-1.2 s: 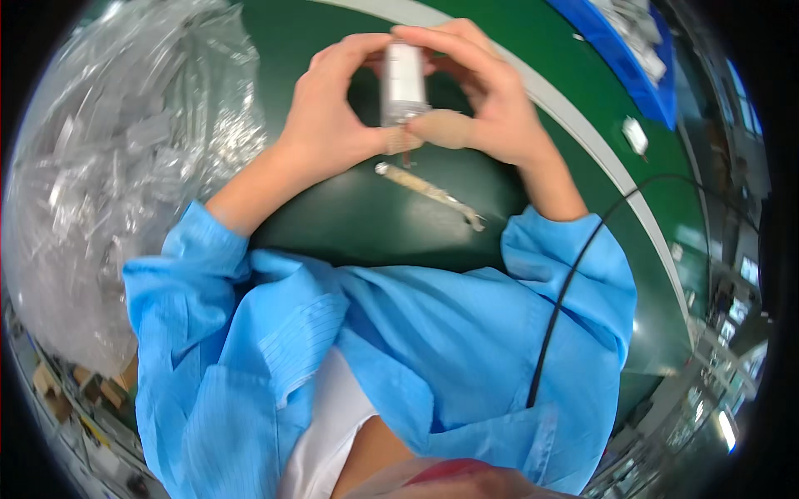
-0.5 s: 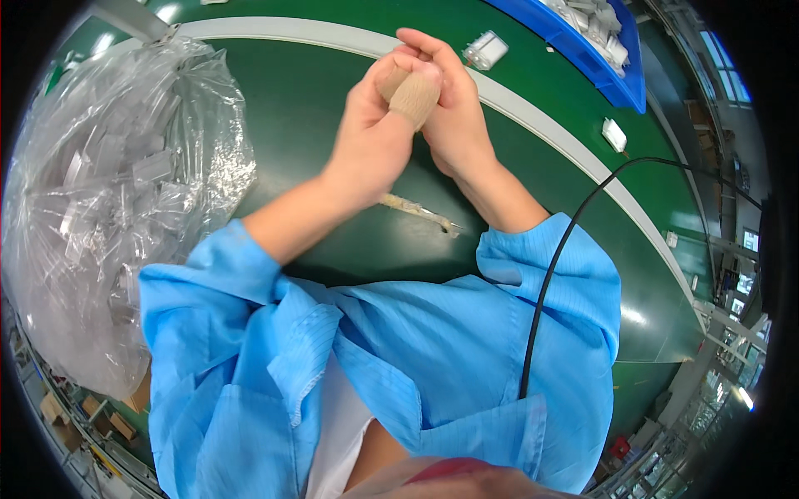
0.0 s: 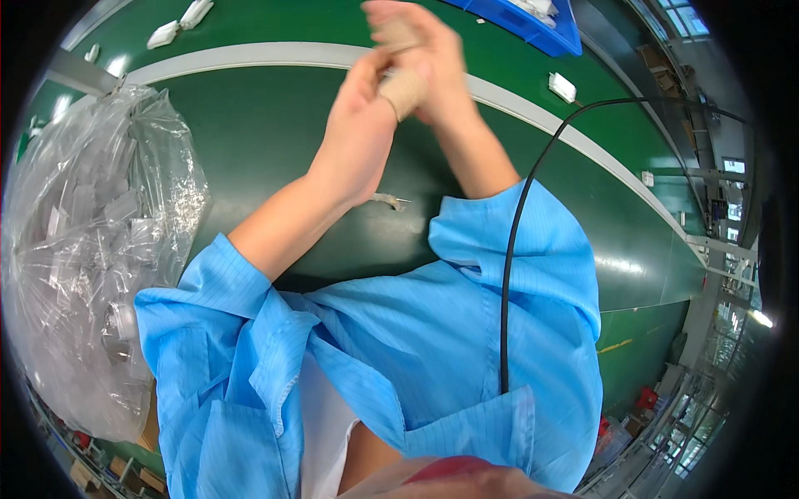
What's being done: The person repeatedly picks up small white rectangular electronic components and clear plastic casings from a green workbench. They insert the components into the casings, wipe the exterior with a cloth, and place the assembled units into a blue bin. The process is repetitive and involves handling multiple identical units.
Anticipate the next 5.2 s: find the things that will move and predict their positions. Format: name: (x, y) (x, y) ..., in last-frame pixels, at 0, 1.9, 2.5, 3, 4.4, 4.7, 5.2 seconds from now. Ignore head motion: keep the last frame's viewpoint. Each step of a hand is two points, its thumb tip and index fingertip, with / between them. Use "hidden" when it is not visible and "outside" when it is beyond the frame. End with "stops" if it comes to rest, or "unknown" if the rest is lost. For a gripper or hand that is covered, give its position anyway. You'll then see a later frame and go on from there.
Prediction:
white rectangular component: (562, 87) (530, 78) (216, 131) (261, 88) (273, 59) (282, 50) (319, 20)
clear plastic casing: hidden hidden hidden (119, 158) (231, 69) (233, 62) (261, 74)
left hand: (412, 72)/(416, 58) outside (207, 153)/(195, 133) (116, 154)/(100, 142) (238, 70)/(253, 54) (250, 69)/(255, 51) (271, 90)/(259, 60)
right hand: (378, 28)/(389, 3) (512, 81)/(524, 58) (215, 126)/(212, 121) (259, 93)/(254, 79) (271, 75)/(270, 46) (275, 59)/(282, 43) (305, 20)/(317, 14)

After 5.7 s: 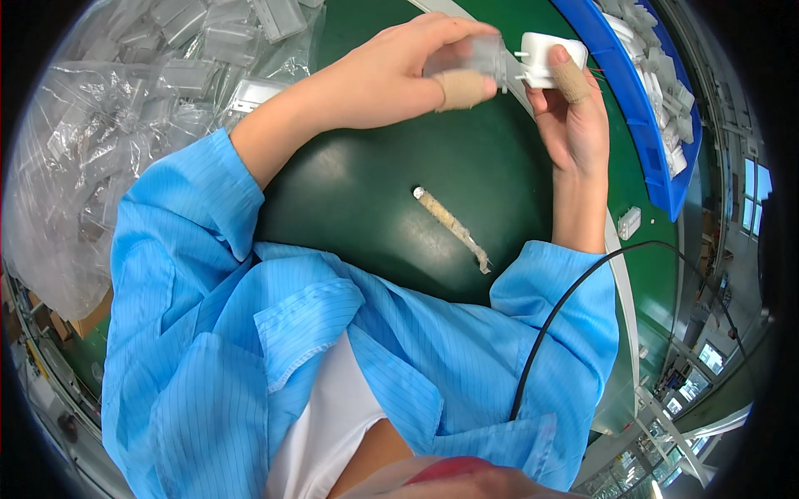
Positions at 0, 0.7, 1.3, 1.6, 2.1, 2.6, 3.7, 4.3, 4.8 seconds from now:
white rectangular component: (553, 61) (525, 74) (515, 63) (523, 64) (483, 64) (487, 79) (473, 53) (470, 45) (484, 65)
clear plastic casing: (468, 62) (455, 83) (465, 67) (501, 76) (484, 73) (485, 81) (472, 56) (473, 50) (486, 69)
cloth-wrapped tweezers: (452, 226) (452, 226) (452, 226) (452, 226) (452, 226) (452, 226) (461, 200) (588, 157) (556, 191)
left hand: (472, 91)/(479, 38) (477, 106)/(472, 69) (482, 101)/(473, 62) (471, 101)/(494, 28) (484, 100)/(504, 24) (488, 115)/(500, 60) (475, 92)/(490, 41) (480, 110)/(489, 23) (485, 121)/(508, 30)
right hand: (560, 55)/(538, 46) (508, 72)/(508, 58) (511, 53)/(509, 42) (551, 49)/(500, 41) (525, 46)/(480, 49) (474, 115)/(488, 47) (467, 211)/(458, 198) (534, 141)/(532, 121) (505, 148)/(516, 134)

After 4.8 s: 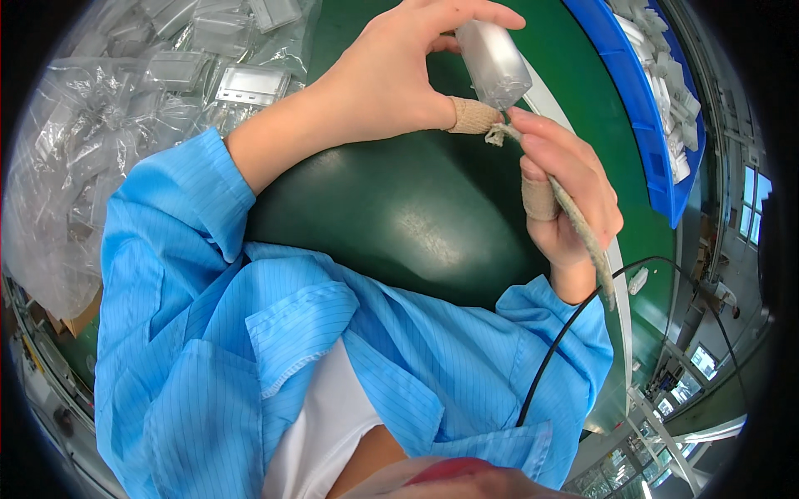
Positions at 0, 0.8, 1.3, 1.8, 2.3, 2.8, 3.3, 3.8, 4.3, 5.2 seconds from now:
white rectangular component: (493, 60) (491, 53) (487, 47) (490, 54) (485, 37) (488, 81) (486, 83) (478, 89) (488, 66) (486, 109)
clear plastic casing: (494, 65) (493, 57) (488, 53) (492, 59) (485, 44) (485, 82) (481, 85) (474, 91) (484, 65) (486, 109)
cloth-wrapped tweezers: (567, 203) (606, 157) (594, 201) (576, 207) (620, 167) (415, 224) stops
left hand: (491, 120)/(520, 25) (496, 121)/(508, 17) (494, 118)/(502, 10) (496, 123)/(506, 16) (491, 114)/outside (484, 137)/(531, 26) (492, 108)/(501, 70) (484, 113)/(500, 79) (491, 107)/(514, 56) (474, 172)/(520, 75)
right hand: (511, 150)/(526, 137) (569, 139)/(559, 111) (539, 152)/(551, 133) (518, 149)/(535, 135) (544, 163)/(550, 145) (523, 99)/(536, 57) (514, 104)/(529, 72) (512, 110)/(521, 77) (627, 94)/(564, 52) (464, 144)/(515, 68)

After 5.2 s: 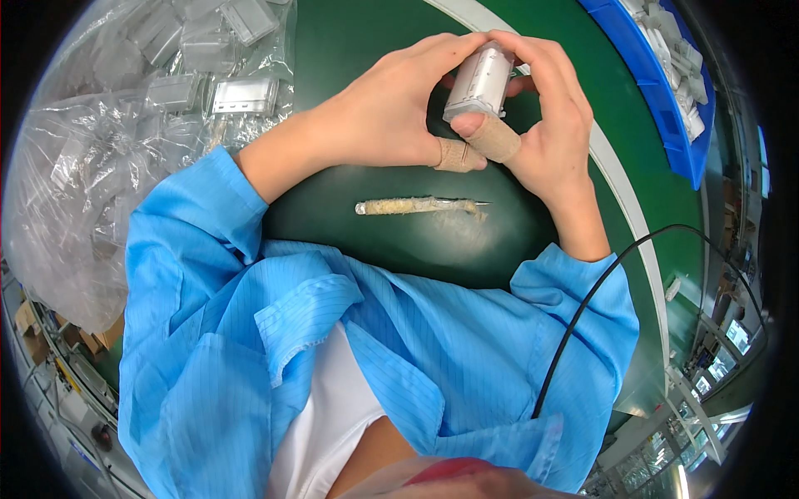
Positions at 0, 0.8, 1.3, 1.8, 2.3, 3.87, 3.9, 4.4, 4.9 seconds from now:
white rectangular component: (481, 84) (473, 103) (481, 121) (473, 109) (474, 106) (650, 189) stops
clear plastic casing: (481, 84) (473, 103) (481, 121) (473, 109) (474, 106) (650, 189) stops
white rectangular component: hidden hidden hidden outside outside outside outside (483, 7) (507, 14)
left hand: (471, 146)/(498, 40) (473, 138)/(485, 63) (464, 153)/(485, 72) (464, 144)/(479, 68) (461, 141)/(478, 70) (478, 129)/(498, 72) (478, 129)/(496, 76) (448, 6)/outside (458, 29)/outside
right hand: (451, 118)/(490, 34) (432, 137)/(482, 52) (433, 181)/(488, 65) (441, 151)/(490, 59) (450, 130)/(484, 51) (599, 44)/(619, 44) (593, 37)/(615, 39) (500, 26)/outside (513, 25)/outside

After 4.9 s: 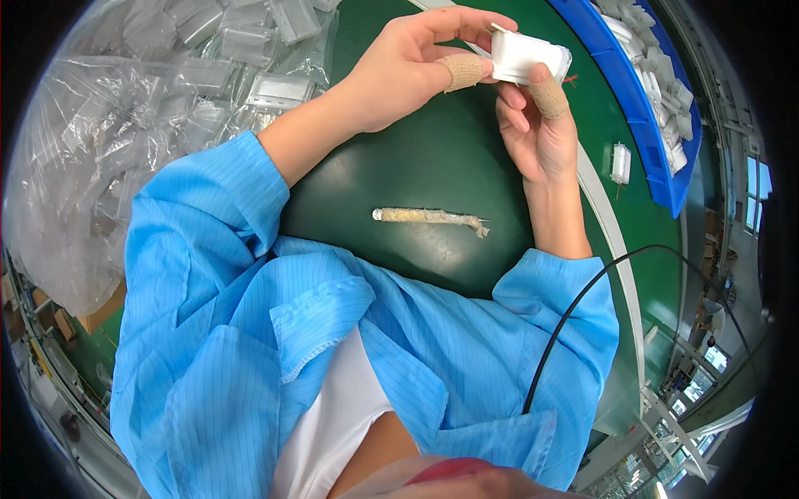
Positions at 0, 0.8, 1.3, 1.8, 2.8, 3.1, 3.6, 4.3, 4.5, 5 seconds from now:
white rectangular component: (529, 59) (517, 66) (512, 63) (524, 49) (522, 61) (528, 67) (523, 72) (550, 72) (564, 73) (547, 103)
clear plastic casing: hidden hidden hidden hidden hidden hidden hidden (319, 24) (473, 53) (479, 85)
left hand: (485, 65)/(505, 31) (478, 59)/(497, 48) (477, 52)/(491, 55) (474, 39)/(487, 31) (482, 43)/(494, 41) (483, 51)/(495, 45) (485, 74)/(487, 60) (333, 29)/outside (460, 73)/(503, 33) (482, 106)/(504, 71)
right hand: (531, 67)/(504, 35) (512, 66)/(526, 32) (515, 62)/(522, 35) (551, 56)/(517, 44) (525, 65)/(521, 44) (533, 72)/(530, 46) (528, 60)/(526, 45) (565, 65)/(533, 54) (577, 71)/(547, 53) (535, 100)/(539, 77)

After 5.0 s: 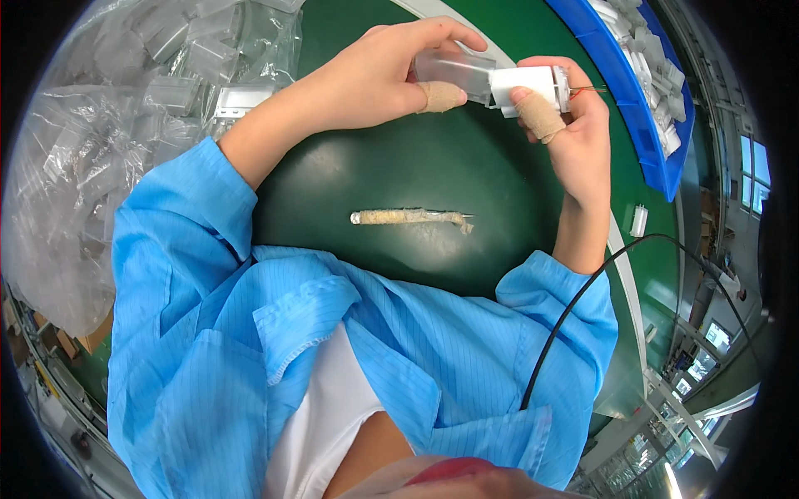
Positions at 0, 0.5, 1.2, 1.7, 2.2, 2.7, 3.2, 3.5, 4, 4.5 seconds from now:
white rectangular component: (527, 90) (525, 86) (519, 75) (502, 75) (480, 67) (473, 70) (474, 77) (485, 71) (470, 66) (463, 33)
clear plastic casing: (453, 76) (454, 86) (459, 73) (467, 77) (483, 90) (476, 81) (474, 99) (486, 91) (467, 71) (460, 38)
left hand: (458, 98)/(480, 59) (458, 110)/(478, 70) (470, 93)/(485, 64) (481, 101)/(492, 62) (478, 127)/(502, 40) (467, 127)/(490, 43) (454, 119)/(508, 13) (459, 145)/outside (467, 111)/(476, 43) (456, 82)/(462, 10)
right hand: (514, 88)/(518, 63) (508, 81)/(512, 67) (505, 75)/(514, 56) (511, 66)/(497, 48) (499, 71)/(492, 42) (467, 110)/(482, 55) (470, 142)/(459, 148) (471, 122)/(485, 101) (460, 107)/(477, 51) (437, 209)/(439, 170)

